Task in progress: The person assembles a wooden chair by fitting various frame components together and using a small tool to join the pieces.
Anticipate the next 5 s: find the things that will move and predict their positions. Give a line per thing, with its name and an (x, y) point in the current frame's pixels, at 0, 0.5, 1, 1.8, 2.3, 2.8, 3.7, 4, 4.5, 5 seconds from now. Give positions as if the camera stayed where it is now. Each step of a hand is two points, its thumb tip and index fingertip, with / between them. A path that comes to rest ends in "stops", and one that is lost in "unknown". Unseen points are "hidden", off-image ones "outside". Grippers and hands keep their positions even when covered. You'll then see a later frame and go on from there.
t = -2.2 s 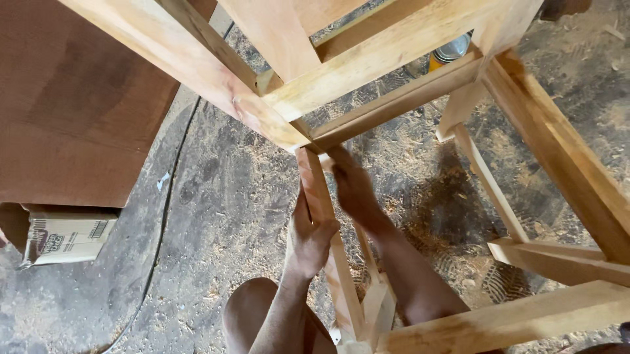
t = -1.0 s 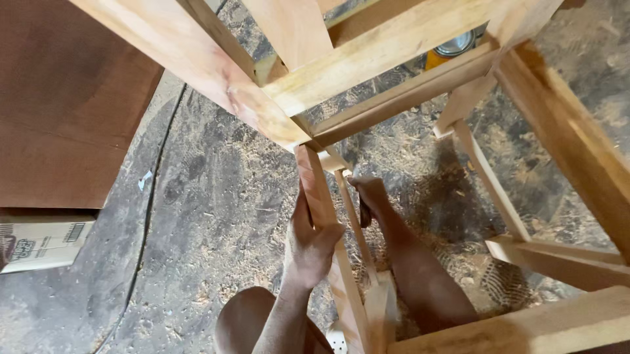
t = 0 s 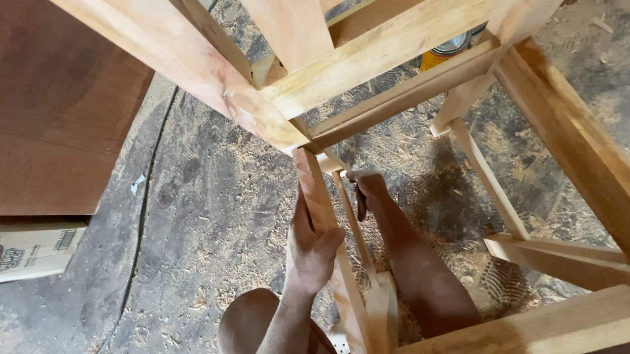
wooden chair frame: (399, 96) (402, 98) (404, 96) (404, 97) (405, 97) (407, 96) (405, 93) (382, 86) (394, 97) (368, 95)
small tool with dark red handle: (359, 199) (351, 196) (350, 198) (353, 198) (349, 195) (353, 194) (359, 204) (378, 205) (446, 239) outside
left hand: (339, 236)/(311, 174) (340, 234)/(313, 172) (341, 233)/(318, 174) (341, 235)/(316, 173) (342, 232)/(321, 176) (343, 228)/(316, 172) (343, 228)/(319, 164) (331, 219)/(299, 160) (305, 199)/(286, 144) (437, 336)/(427, 317)
right hand: (350, 176)/(351, 181) (345, 174)/(344, 176) (347, 174)/(346, 179) (348, 176)/(343, 176) (346, 172)/(345, 179) (341, 172)/(344, 180) (346, 175)/(341, 176) (374, 182)/(366, 182) (450, 308)/(450, 316) outside

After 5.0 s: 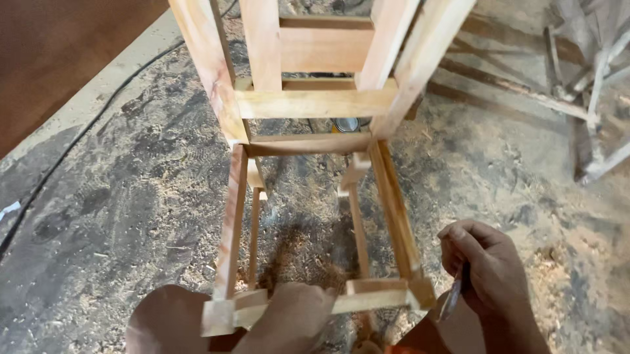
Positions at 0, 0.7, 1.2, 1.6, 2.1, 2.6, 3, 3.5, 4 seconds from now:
wooden chair frame: (308, 145) (325, 140) (320, 142) (321, 138) (321, 139) (315, 142) (305, 144) (318, 136) (310, 136)
small tool with dark red handle: (456, 290) (368, 185) (365, 151) (366, 151) (366, 142) (368, 144) (367, 145) (366, 160) (363, 144)
left hand: (333, 311)/(326, 302) (374, 196)/(374, 195) (374, 154)/(371, 151) (375, 158)/(368, 150) (369, 145)/(365, 145) (373, 149)/(371, 143) (372, 145)/(367, 145) (372, 152)/(368, 150) (365, 147)/(363, 144)
right hand: (455, 227)/(443, 238) (409, 167)/(399, 159) (363, 189)/(369, 177) (369, 184)/(380, 166) (372, 182)/(381, 167) (375, 181)/(381, 168) (369, 186)/(377, 174) (374, 170)/(384, 155) (371, 177)/(378, 165)

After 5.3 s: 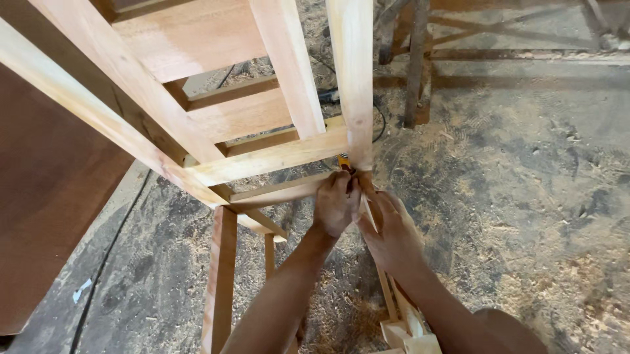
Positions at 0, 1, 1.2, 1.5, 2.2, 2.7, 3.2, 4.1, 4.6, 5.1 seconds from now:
wooden chair frame: (288, 191) (290, 191) (297, 191) (296, 188) (295, 187) (299, 194) (297, 196) (307, 224) (303, 225) (300, 224)
small tool with dark red handle: (349, 182) (351, 179) (352, 183) (353, 190) (353, 181) (354, 187) (400, 187) (373, 255) (364, 241) (367, 239)
left hand: (356, 179)/(350, 176) (356, 174)/(353, 173) (359, 180)/(358, 172) (353, 190)/(355, 184) (356, 181)/(355, 182) (368, 193)/(356, 184) (394, 290)/(377, 244) (386, 275)/(360, 236) (372, 277)/(357, 254) (365, 274)/(355, 249)
right hand: (361, 223)/(360, 205) (353, 221)/(362, 201) (365, 218)/(377, 197) (362, 217)/(372, 193) (367, 221)/(359, 208) (374, 197)/(370, 184) (397, 200)/(401, 180) (388, 262)/(388, 258) (382, 243)/(377, 244) (386, 244)/(372, 236)

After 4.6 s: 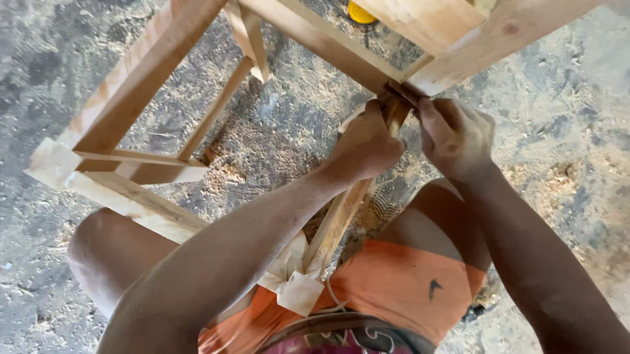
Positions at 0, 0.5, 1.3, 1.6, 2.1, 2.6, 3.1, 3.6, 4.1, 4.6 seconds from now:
small tool with dark red handle: (406, 95) (416, 93) (402, 91) (400, 92) (410, 92) (402, 93) (410, 101) (403, 95) (509, 148) (467, 150)
left hand: (394, 144)/(378, 110) (389, 138)/(379, 103) (387, 147)/(380, 114) (387, 142)/(381, 113) (386, 138)/(376, 105) (387, 145)/(377, 110) (383, 142)/(372, 109) (385, 143)/(373, 109) (381, 141)/(374, 110) (402, 128)/(410, 105)
right hand: (430, 105)/(424, 105) (438, 108)/(430, 90) (429, 117)/(409, 97) (422, 115)/(403, 95) (435, 116)/(419, 91) (419, 113)/(406, 95) (421, 124)/(413, 98) (421, 114)/(407, 97) (476, 178)/(507, 138) (458, 174)/(463, 157)

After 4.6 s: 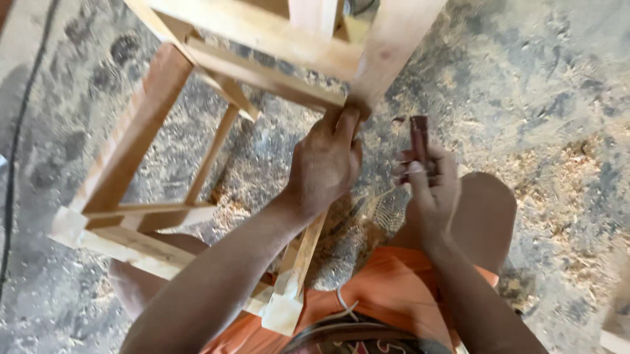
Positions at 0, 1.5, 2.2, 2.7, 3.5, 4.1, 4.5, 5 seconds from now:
small tool with dark red handle: (419, 143) outside outside outside outside hidden hidden hidden
right hand: (416, 165)/(418, 150) outside unknown

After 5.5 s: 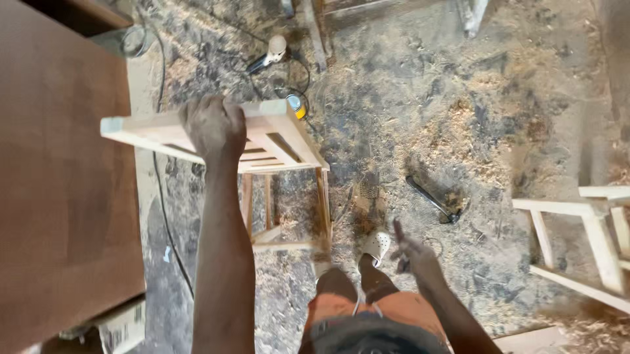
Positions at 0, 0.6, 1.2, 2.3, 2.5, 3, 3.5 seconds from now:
wooden chair frame: (268, 164) (234, 197) (238, 226) (236, 281) (235, 277) (218, 302) (241, 342)
small tool with dark red handle: (400, 236) (408, 191) (389, 173) (307, 256) (287, 264) (228, 316) (230, 333)
left hand: (228, 96)/(224, 99) (223, 163)/(188, 183) (214, 194)/(195, 214) outside/(230, 340) (235, 345)/(235, 332) (228, 349)/(230, 338) outside
right hand: (405, 245)/(400, 238) (411, 201)/(404, 201) (396, 182)/(391, 186) (315, 257)/(313, 255) (296, 264)/(294, 262) (232, 316)/(224, 312) (235, 330)/(231, 323)

